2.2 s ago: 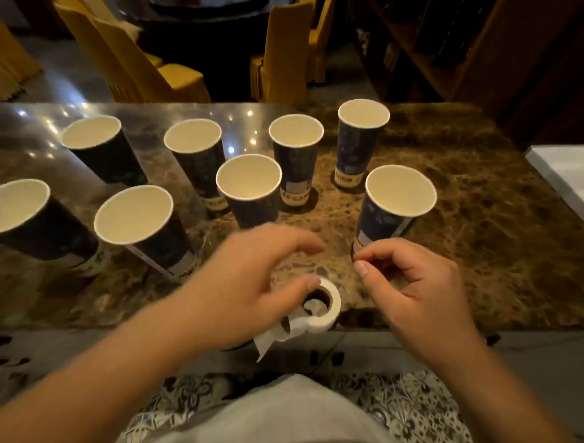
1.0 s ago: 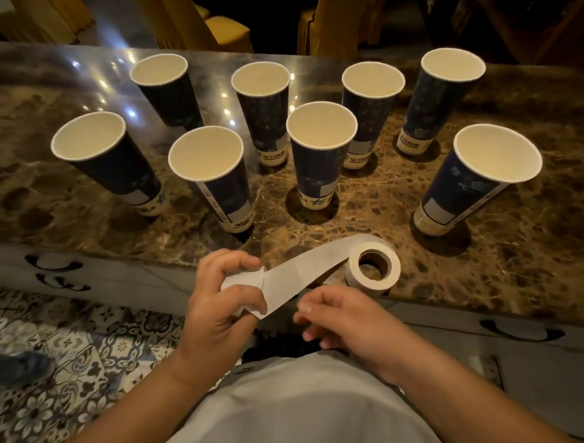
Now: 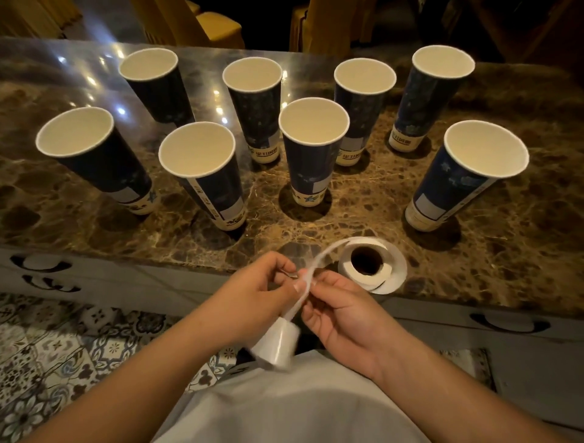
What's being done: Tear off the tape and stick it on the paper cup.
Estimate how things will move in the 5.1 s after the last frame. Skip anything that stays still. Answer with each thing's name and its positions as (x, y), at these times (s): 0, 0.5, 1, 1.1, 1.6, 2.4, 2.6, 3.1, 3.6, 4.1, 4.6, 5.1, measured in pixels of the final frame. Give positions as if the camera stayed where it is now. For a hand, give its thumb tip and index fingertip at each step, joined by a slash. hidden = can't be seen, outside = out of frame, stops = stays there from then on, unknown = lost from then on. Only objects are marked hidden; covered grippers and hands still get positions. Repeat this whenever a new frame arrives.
white label tape roll: (368, 265) (373, 259) (374, 249) (375, 250) (379, 254) (367, 265) (363, 265) (366, 258) stops
small white piece of tape: hidden hidden hidden hidden hidden (412, 267) (435, 253) (404, 245) (411, 269) outside outside hidden
blue paper cup: (426, 99) (426, 99) (426, 99) (426, 99) (426, 99) (426, 99) (426, 99) (426, 99) (426, 99) (434, 96) (430, 99) outside
left hand: (304, 282)/(302, 276) (318, 293)/(308, 299) (353, 297)/(351, 291) (353, 297)/(359, 290) (371, 297)/(382, 300) (331, 265)/(344, 273) (305, 252)/(318, 250) (393, 237)/(377, 269) (397, 274)/(390, 279) (490, 39)/(493, 12) (455, 50)/(461, 43) outside
right hand: (298, 281)/(287, 271) (352, 280)/(350, 287) (349, 289)/(354, 283) (351, 291)/(355, 286) (369, 293)/(361, 292) (421, 271)/(413, 276) (445, 258)/(432, 261) (403, 261)/(400, 255) (410, 263)/(404, 238) (559, 145)/(573, 141) outside outside

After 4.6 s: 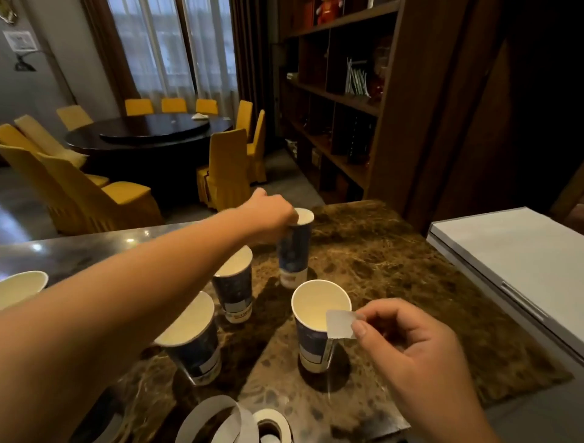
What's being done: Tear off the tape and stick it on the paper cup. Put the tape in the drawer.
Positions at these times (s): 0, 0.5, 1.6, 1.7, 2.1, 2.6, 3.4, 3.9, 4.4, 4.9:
white label tape roll: (266, 429) (266, 429) (266, 429) (266, 429) (266, 429) (266, 429) (266, 429) (266, 429) (266, 429) (262, 441)
small white piece of tape: (342, 324) (352, 224) (350, 278) (348, 282) (343, 256) (331, 238) (305, 277) stops
blue paper cup: (295, 248) (321, 206) (326, 252) (326, 257) (328, 232) (326, 213) (305, 257) stops
left hand: (287, 230)/(290, 224) (320, 142)/(329, 142) (324, 175)/(340, 168) (327, 175)/(340, 170) (312, 151)/(334, 148) (321, 190)/(332, 179) (297, 249)/(307, 236) (282, 312)/(292, 274) outside/(251, 421) outside/(271, 426)
right hand: (351, 327)/(351, 316) (345, 220)/(355, 218) (315, 275)/(339, 229) (308, 284)/(337, 231) (357, 271)/(354, 226) (348, 184)/(348, 155) (319, 248)/(316, 231) (347, 266)/(349, 235) outside/(277, 391) outside/(272, 386)

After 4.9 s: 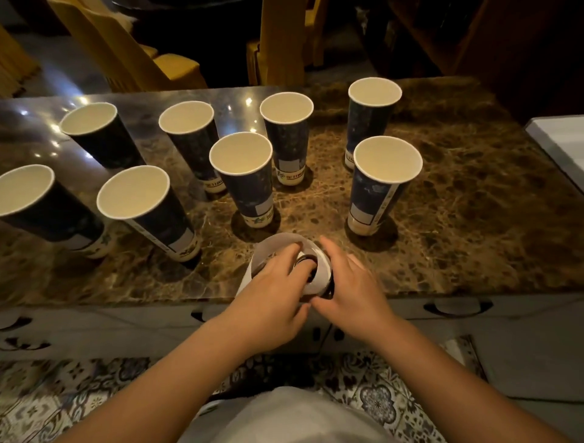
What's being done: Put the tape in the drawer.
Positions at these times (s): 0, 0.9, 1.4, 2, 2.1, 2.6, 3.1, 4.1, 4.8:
white label tape roll: (308, 271) (300, 310) (344, 343) (392, 362) (391, 364) (479, 370) (472, 382) (493, 392) hidden
white drawer with black handle: (457, 309) (457, 309) (457, 309) (459, 312) (464, 317) (503, 402) (527, 438) (531, 437) (483, 337)
left hand: (314, 304)/(317, 261) (291, 330)/(304, 318) (335, 366)/(351, 359) (398, 384)/(413, 381) (397, 388)/(413, 380) (524, 441)/(500, 397) (483, 406)/(470, 405) outside/(431, 369) (397, 332)/(374, 278)
right hand: (307, 297)/(320, 233) (285, 338)/(341, 283) (362, 367)/(384, 322) (456, 323)/(456, 318) (458, 328)/(459, 330) (494, 418)/outside (533, 423)/(526, 419) (537, 426)/(529, 404) (491, 318)/(518, 266)

